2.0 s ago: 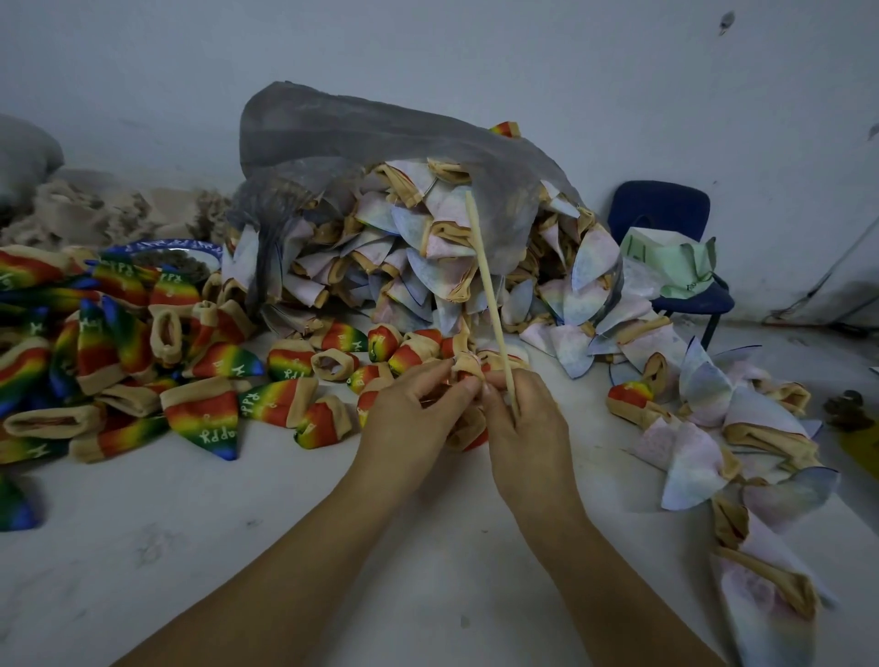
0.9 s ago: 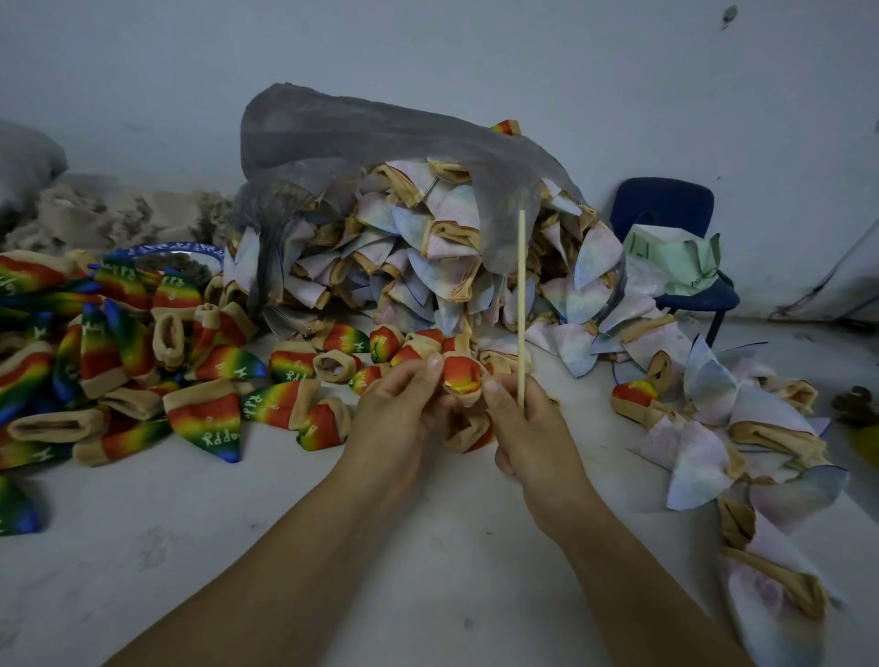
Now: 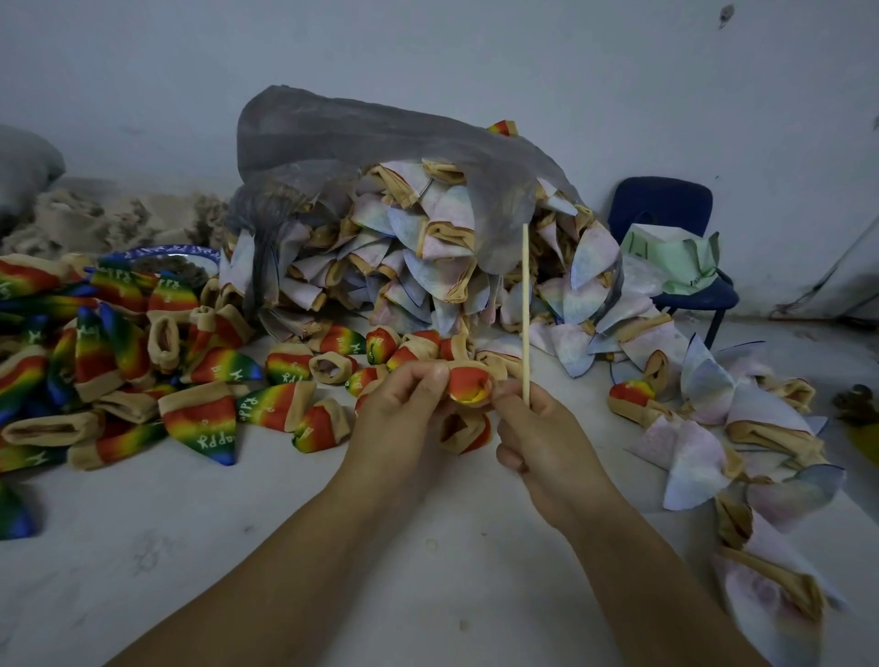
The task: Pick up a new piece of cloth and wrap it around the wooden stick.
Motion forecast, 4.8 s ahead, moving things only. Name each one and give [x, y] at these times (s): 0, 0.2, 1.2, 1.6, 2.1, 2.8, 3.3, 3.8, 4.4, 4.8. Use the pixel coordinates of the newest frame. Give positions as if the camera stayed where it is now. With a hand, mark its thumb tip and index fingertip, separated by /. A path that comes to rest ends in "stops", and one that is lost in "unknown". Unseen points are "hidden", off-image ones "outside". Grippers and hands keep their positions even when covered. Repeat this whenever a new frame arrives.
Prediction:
wooden stick: [526, 316] [545, 305] [447, 353] [421, 415] [430, 417] [444, 405] [452, 404] [467, 398] [460, 404] [474, 406]
rainbow cloth cone: [468, 384] [460, 364] [346, 366] [366, 375] [407, 378] [412, 364] [412, 361] [415, 351] [428, 342] [410, 351]
left hand: [441, 366]/[464, 372] [432, 362]/[456, 346] [331, 317]/[363, 321] [373, 333]/[399, 338] [398, 340]/[437, 362] [387, 336]/[433, 388] [407, 351]/[428, 399] [399, 338]/[417, 399] [430, 354]/[436, 416] [412, 362]/[427, 407]
right hand: [493, 385]/[483, 392] [491, 372]/[488, 372] [496, 403]/[469, 395] [472, 444]/[446, 405] [455, 439]/[438, 406] [485, 438]/[467, 393] [495, 439]/[476, 385] [501, 428]/[483, 412] [468, 419]/[439, 433] [494, 431]/[475, 442]

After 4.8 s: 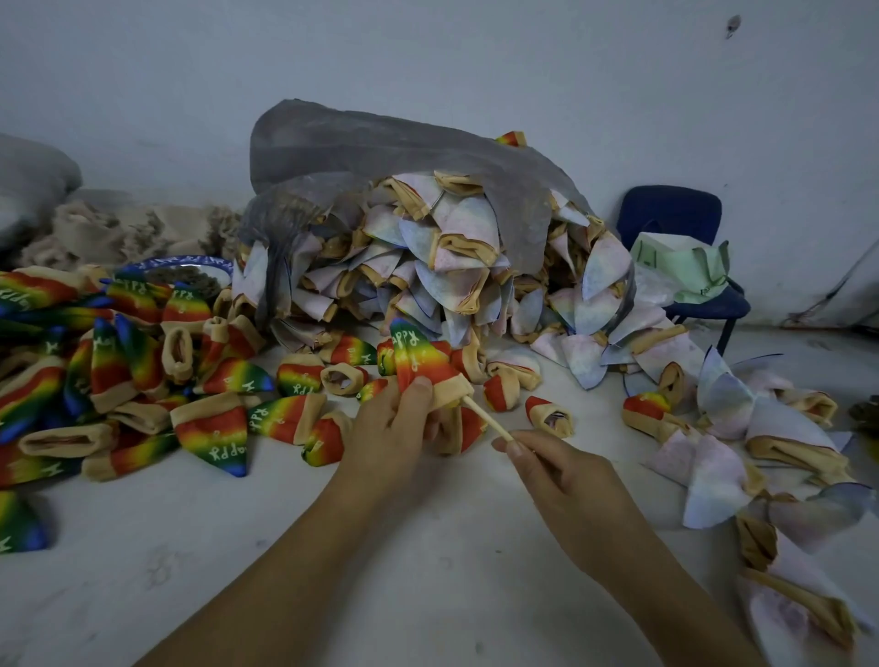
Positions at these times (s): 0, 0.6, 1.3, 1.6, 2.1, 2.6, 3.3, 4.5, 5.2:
wooden stick: [488, 419] [491, 420] [495, 430] [484, 438] [504, 406] [495, 408] [512, 388] [504, 373] [493, 359]
rainbow cloth cone: [423, 363] [436, 368] [430, 399] [435, 391] [421, 387] [425, 371] [231, 317] [198, 298] [198, 298]
rolled rainbow cloth piece: [325, 440] [325, 440] [325, 440] [325, 440] [325, 440] [325, 440] [325, 440] [454, 476] hidden
rolled rainbow cloth piece: [463, 430] [463, 430] [463, 430] [463, 430] [463, 430] [463, 430] [463, 430] [511, 444] hidden
left hand: [426, 374]/[440, 420] [442, 396]/[452, 424] [431, 361]/[452, 416] [430, 361]/[449, 419] [420, 364]/[431, 422] [436, 370]/[445, 384] [252, 325]/[312, 318] [432, 366]/[420, 347] [428, 357]/[423, 349]
right hand: [508, 445]/[489, 456] [505, 442]/[477, 441] [518, 445]/[493, 427] [487, 449]/[460, 463] [540, 427]/[526, 415] [522, 433]/[500, 427] [558, 435]/[549, 420] [537, 435]/[522, 401] [509, 429]/[497, 390]

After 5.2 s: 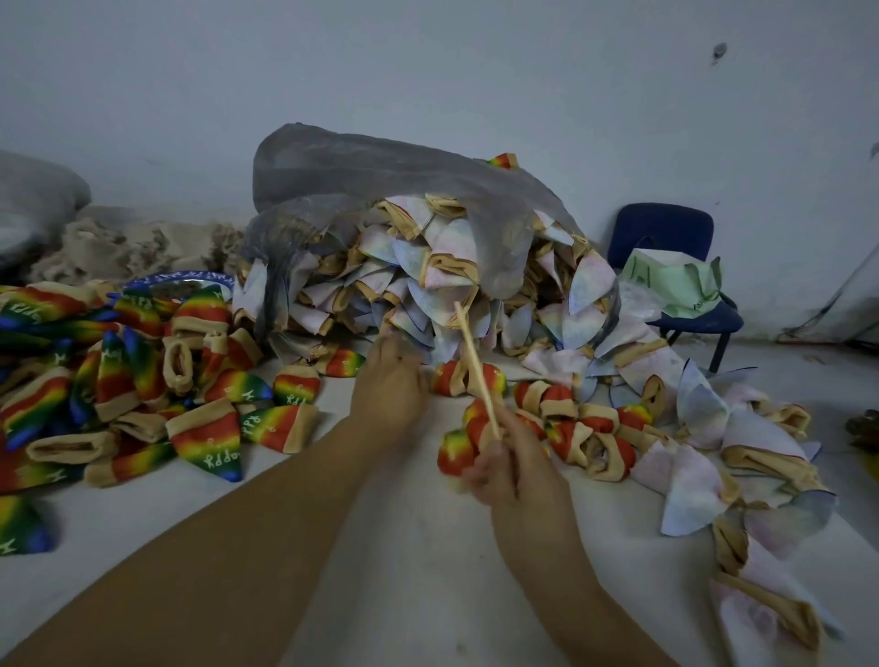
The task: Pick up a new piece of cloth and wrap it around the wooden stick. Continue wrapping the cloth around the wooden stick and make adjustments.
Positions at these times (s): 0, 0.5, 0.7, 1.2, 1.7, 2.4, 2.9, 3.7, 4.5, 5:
wooden stick: [478, 371] [514, 363] [504, 359] [555, 340] [502, 344] [486, 342] [516, 335] [521, 345] [536, 351] [531, 352]
rainbow cloth cone with pale lining: [409, 340] [416, 353] [398, 360] [493, 412] [466, 421] [464, 424] [475, 429] [469, 420] [486, 427] [474, 436]
left hand: [419, 369]/[415, 362] [391, 347]/[395, 356] [357, 365]/[380, 358] [433, 393]/[447, 380] [446, 411]/[465, 401] [441, 412]/[462, 418] [464, 413]/[482, 419] [450, 406]/[471, 400] [499, 440]/[489, 405] [472, 424]/[479, 420]
right hand: [492, 438]/[482, 400] [526, 432]/[520, 393] [511, 430]/[500, 429] [522, 401]/[513, 417] [478, 415]/[482, 403] [481, 413]/[470, 434] [494, 406]/[468, 424] [488, 413]/[473, 412] [504, 411]/[495, 402] [491, 412]/[484, 417]

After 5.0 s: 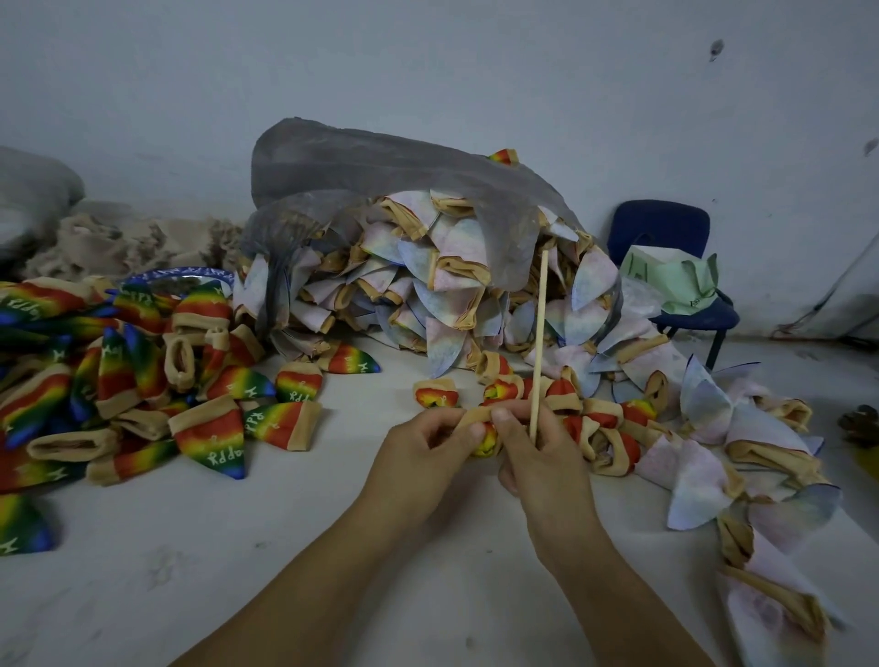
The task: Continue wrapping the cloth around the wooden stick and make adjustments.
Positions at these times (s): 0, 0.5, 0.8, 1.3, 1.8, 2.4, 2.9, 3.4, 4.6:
wooden stick: [538, 347] [525, 371] [552, 350] [518, 349] [535, 356] [536, 380] [438, 425] [421, 444] [436, 435]
rainbow cloth cone with pale lining: [481, 432] [467, 424] [461, 414] [468, 419] [467, 425] [476, 434] [361, 409] [364, 418] [381, 420]
left hand: [479, 419]/[485, 416] [453, 402]/[481, 402] [444, 393]/[475, 397] [458, 403]/[476, 408] [454, 399]/[480, 407] [502, 440]/[507, 402] [340, 363]/[384, 387] [364, 363]/[372, 384] [394, 379]/[414, 371]
right hand: [498, 407]/[491, 412] [496, 410]/[487, 427] [505, 397]/[501, 409] [484, 413]/[485, 420] [498, 426]/[501, 432] [499, 422]/[495, 427] [471, 442]/[459, 486] [464, 468]/[492, 504] [470, 455]/[472, 463]

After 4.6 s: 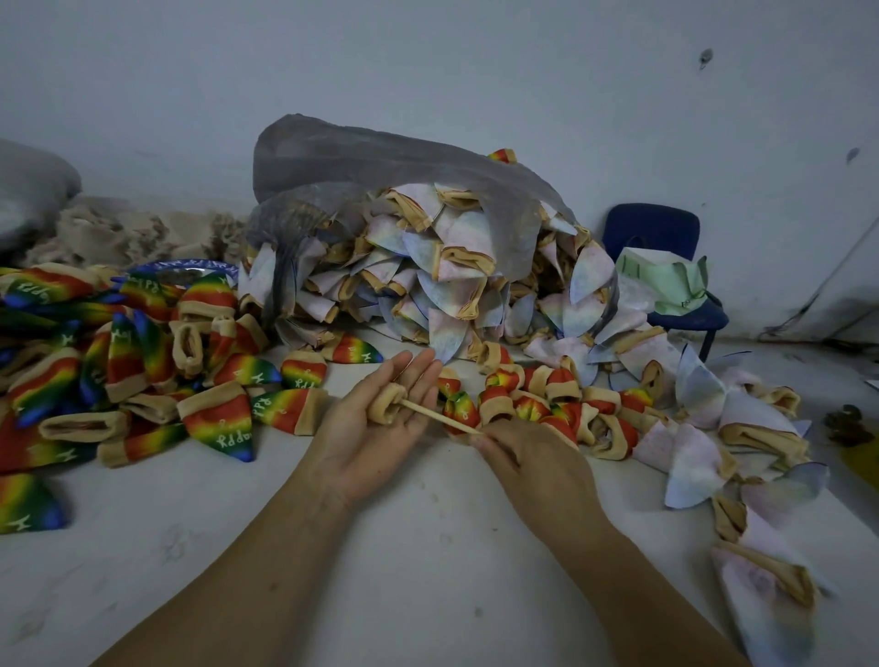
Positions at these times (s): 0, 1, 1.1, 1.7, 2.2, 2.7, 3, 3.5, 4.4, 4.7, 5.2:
wooden stick: [442, 418] [444, 413] [444, 412] [443, 411] [459, 415] [466, 420] [457, 418] [486, 442] [482, 415] [480, 418] [479, 424]
rainbow cloth cone with pale lining: [389, 403] [370, 381] [371, 381] [373, 382] [379, 384] [396, 388] [394, 390] [412, 419] [436, 381] [429, 382] [417, 387]
left hand: [401, 363]/[421, 356] [403, 369]/[418, 378] [400, 364]/[412, 381] [402, 351]/[434, 392] [405, 355]/[412, 438] [436, 370]/[418, 459] [433, 369]/[417, 461] [469, 407]/[429, 498] [431, 355]/[477, 385] [432, 366]/[453, 358] [429, 369]/[442, 364]
right hand: [477, 435]/[476, 446] [486, 432]/[490, 440] [482, 432]/[487, 445] [477, 430]/[474, 444] [505, 430]/[499, 436] [484, 433]/[484, 451] [478, 430]/[489, 455] [503, 448]/[508, 469] [500, 429]/[484, 448] [499, 434]/[489, 459] [512, 443]/[509, 462]

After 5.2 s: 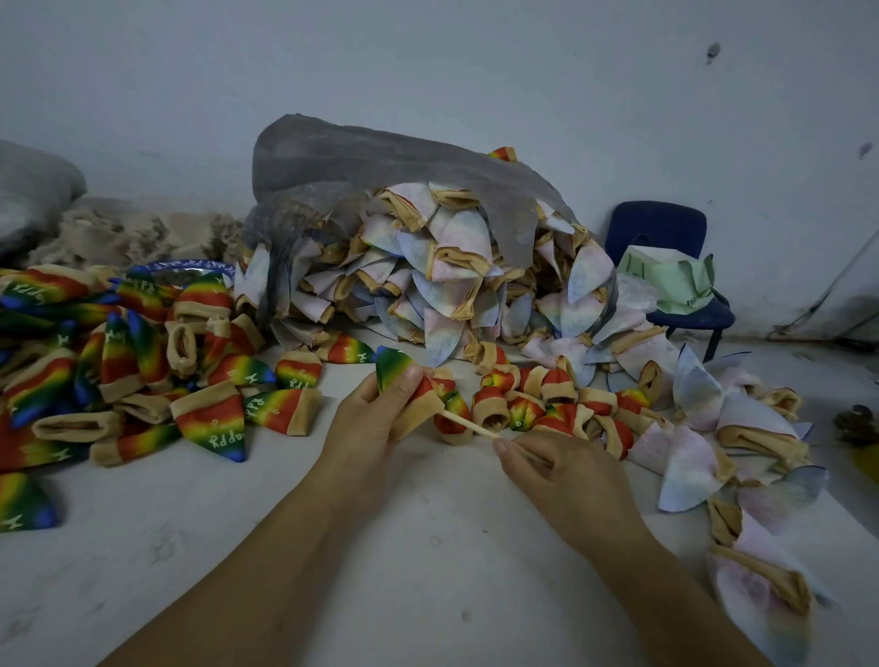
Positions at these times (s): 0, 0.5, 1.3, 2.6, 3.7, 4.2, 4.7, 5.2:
wooden stick: [470, 425] [447, 427] [467, 412] [471, 427] [483, 405] [495, 416] [473, 422] [475, 424]
rainbow cloth cone with pale lining: [407, 388] [398, 381] [394, 381] [409, 395] [409, 380] [431, 392] [421, 382] [428, 379]
left hand: [418, 370]/[432, 365] [409, 359]/[458, 393] [392, 366]/[417, 424] [426, 375]/[463, 431] [413, 375]/[448, 381] [445, 397]/[470, 407] [429, 393]/[437, 382] [425, 384]/[453, 387]
right hand: [502, 444]/[501, 464] [471, 449]/[472, 471] [499, 435]/[494, 446] [496, 442]/[493, 461] [512, 429]/[514, 450] [507, 427]/[495, 434] [489, 438]/[475, 427] [492, 441]/[479, 431]

